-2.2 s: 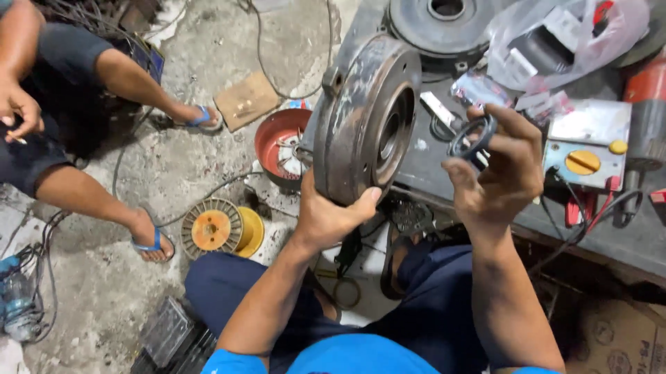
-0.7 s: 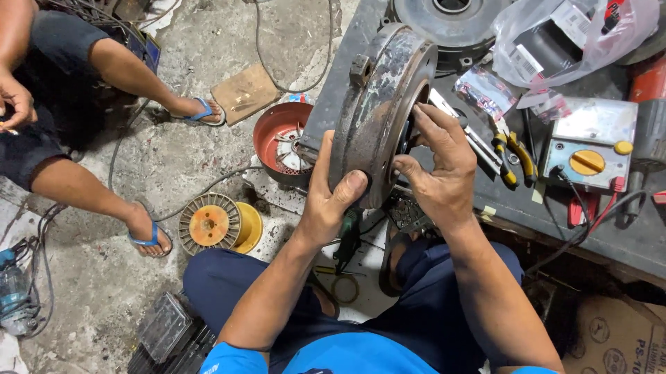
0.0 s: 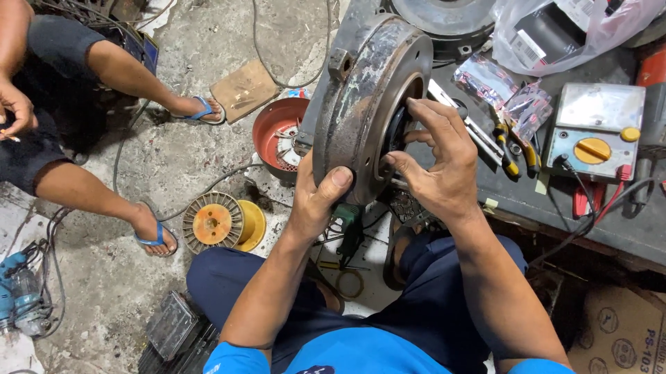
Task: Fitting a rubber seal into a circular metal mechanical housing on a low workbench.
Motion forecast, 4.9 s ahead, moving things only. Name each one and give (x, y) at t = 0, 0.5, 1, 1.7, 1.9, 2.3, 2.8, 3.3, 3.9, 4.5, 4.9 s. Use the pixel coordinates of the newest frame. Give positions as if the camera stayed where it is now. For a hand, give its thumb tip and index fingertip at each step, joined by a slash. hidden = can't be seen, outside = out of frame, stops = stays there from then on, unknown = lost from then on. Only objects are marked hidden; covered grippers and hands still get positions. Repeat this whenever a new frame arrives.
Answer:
left hand: (348, 172)/(359, 156) (342, 176)/(354, 164) (344, 178)/(356, 164) (347, 177)/(360, 156) (346, 177)/(360, 155) (346, 180)/(358, 158) (348, 181)/(360, 159) (347, 179)/(359, 162) (341, 177)/(356, 163) (343, 173)/(359, 158) (319, 174)/(342, 166)

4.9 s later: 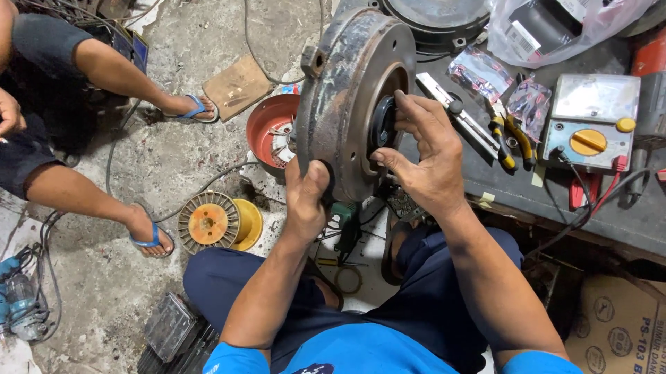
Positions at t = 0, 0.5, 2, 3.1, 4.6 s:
round metal housing: (358, 106) (324, 107) (315, 111) (337, 114) (355, 114)
black rubber seal ring: (383, 122) (350, 115) (342, 118) (351, 128) (357, 112)
left hand: (313, 170)/(336, 161) (270, 148)/(301, 124) (279, 160)/(298, 139) (255, 145)/(290, 124) (308, 114)/(300, 102)
right hand: (366, 149)/(397, 88) (345, 141)/(351, 114) (334, 137)/(336, 128) (404, 98)/(402, 70) (408, 106)/(425, 86)

